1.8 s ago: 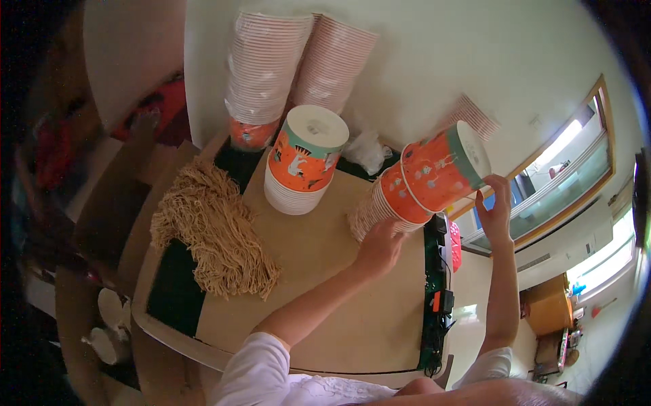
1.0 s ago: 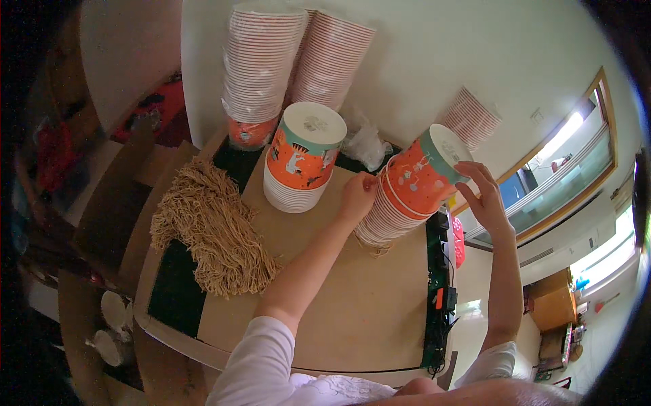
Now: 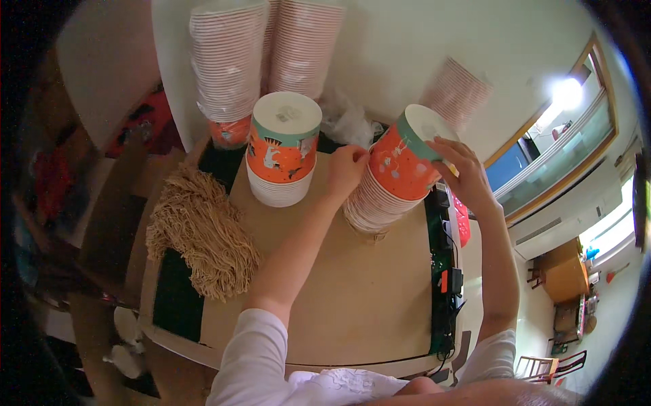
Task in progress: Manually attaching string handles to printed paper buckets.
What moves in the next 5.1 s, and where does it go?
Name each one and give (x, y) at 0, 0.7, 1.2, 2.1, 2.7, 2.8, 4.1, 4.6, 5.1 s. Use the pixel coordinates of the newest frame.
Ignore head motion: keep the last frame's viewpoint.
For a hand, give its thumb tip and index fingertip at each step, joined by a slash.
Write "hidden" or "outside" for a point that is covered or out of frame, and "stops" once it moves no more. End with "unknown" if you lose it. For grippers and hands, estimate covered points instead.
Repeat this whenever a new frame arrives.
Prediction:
orange and teal printed paper bucket: (411, 154) (416, 154) (417, 154) (414, 152) (414, 151) (414, 151) (438, 158) (434, 159) (416, 157)
left hand: (365, 157)/(362, 152) (365, 158)/(362, 155) (362, 158)/(359, 157) (363, 158)/(357, 156) (348, 164)/(345, 154) (347, 163)/(345, 152) (421, 175)/(442, 154) (419, 177)/(443, 155) (415, 184)/(438, 163)
right hand: (440, 165)/(434, 143) (439, 164)/(435, 144) (424, 167)/(421, 146) (370, 156)/(372, 147) (380, 153)/(381, 139) (395, 156)/(394, 143) (428, 177)/(427, 175) (427, 174)/(429, 170) (430, 186)/(433, 177)

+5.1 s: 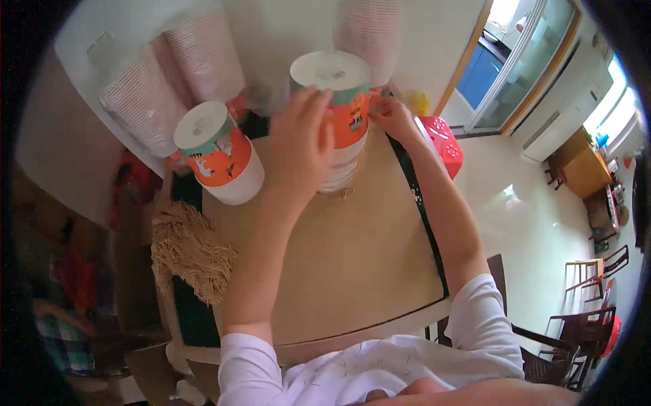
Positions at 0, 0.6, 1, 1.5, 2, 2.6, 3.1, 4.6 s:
orange and teal printed paper bucket: (214, 145) (214, 145) (214, 145) (214, 145) (214, 145) (222, 142) (215, 136) (352, 245)
left hand: (315, 130)/(322, 99) outside outside outside/(155, 405) (133, 384)/(121, 368) (198, 168)/(199, 171) (189, 160)/(194, 165) (273, 282)/(272, 279)
right hand: (374, 121)/(375, 110) (376, 217)/(375, 213) (380, 217)/(378, 214) (355, 207)/(348, 192) (335, 199)/(330, 187) (261, 151)/(260, 151) (255, 141)/(256, 146) (405, 245)/(408, 229)

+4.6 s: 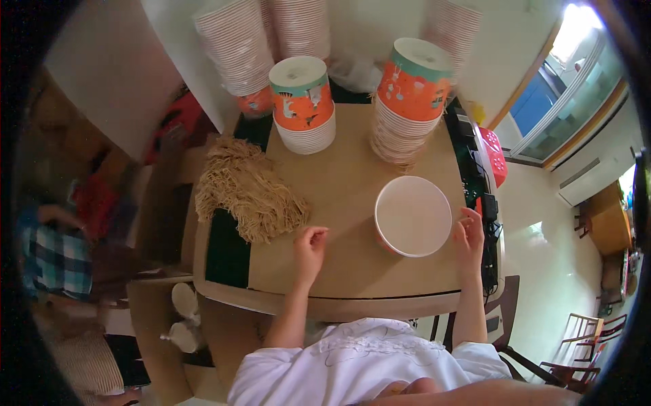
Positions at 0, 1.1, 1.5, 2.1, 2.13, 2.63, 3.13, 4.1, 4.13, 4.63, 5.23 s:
orange and teal printed paper bucket: (412, 217) (412, 217) (412, 217) (412, 217) (414, 207) (416, 235) (416, 235) (418, 236) (418, 235) (419, 236) (428, 233)
tan twine string: hidden hidden (395, 286) (492, 254) (499, 248) (447, 267) (444, 269) (443, 271) (444, 271) (441, 274) (402, 206)
left hand: (325, 233)/(324, 230) (385, 277)/(381, 276) (390, 291)/(388, 290) (400, 176)/(399, 165) (401, 170)/(402, 159) (391, 207)/(395, 200) (393, 202)/(399, 195) (399, 204)/(404, 197) (399, 205)/(404, 197) (398, 206)/(403, 198) (396, 199)/(399, 202)
right hand: (456, 224)/(461, 210) (388, 272)/(378, 276) (416, 267)/(403, 272) (519, 233)/(503, 232) (524, 228)/(508, 226) (413, 215)/(410, 217) (407, 216)/(405, 220) (410, 212)/(410, 217) (411, 212)/(410, 217) (409, 210)/(408, 215) (421, 219)/(418, 212)

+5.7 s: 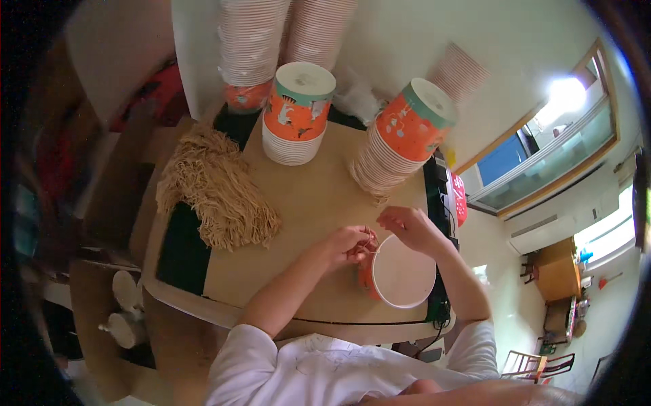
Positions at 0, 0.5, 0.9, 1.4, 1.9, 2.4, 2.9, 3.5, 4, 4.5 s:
orange and teal printed paper bucket: (399, 271) (375, 288) (385, 283) (387, 285) (394, 282) (392, 283) (392, 286) (388, 287) (387, 289) (378, 297)
tan twine string: (370, 244) (377, 235) (374, 242) (383, 235) (386, 238) (366, 238) (351, 226) (337, 228) (339, 229) (379, 249)
left hand: (373, 235)/(375, 238) (378, 231)/(382, 231) (372, 220)/(372, 226) (386, 240)/(383, 242) (384, 241)/(378, 242) (357, 230)/(355, 219) (381, 244)/(379, 246) (379, 242)/(384, 243) (385, 247)/(385, 243) (380, 245)/(381, 246)
right hand: (388, 222)/(386, 220) (383, 242)/(385, 244) (391, 231)/(390, 232) (398, 226)/(394, 220) (393, 233)/(393, 234) (389, 234)/(391, 232) (390, 239)/(389, 238) (390, 234)/(391, 237) (390, 235)/(389, 238) (387, 244)/(388, 245)

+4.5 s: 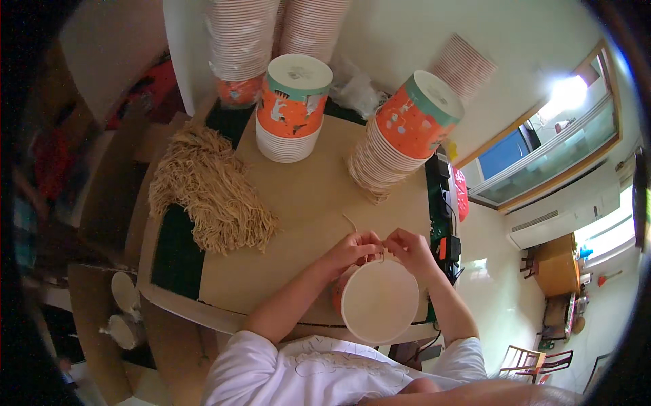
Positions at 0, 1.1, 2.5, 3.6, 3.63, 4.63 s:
right hand: (387, 246)/(388, 246) (390, 258)/(389, 250) (388, 250)/(387, 246) stops

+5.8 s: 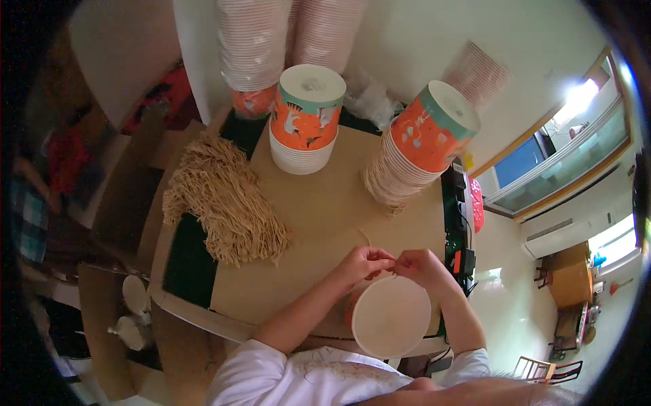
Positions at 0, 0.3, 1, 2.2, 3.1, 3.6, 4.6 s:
left hand: (392, 262)/(393, 263) (387, 263)/(389, 264) (386, 260)/(389, 261) (389, 261)/(391, 264) (387, 252)/(383, 251) (388, 254)/(385, 255) (388, 261)/(387, 262)
right hand: (392, 269)/(396, 269) (395, 271)/(396, 271) (392, 268)/(395, 269) (398, 270)/(398, 271) (400, 265)/(397, 265) (391, 261)/(394, 253) (389, 264)/(394, 258)

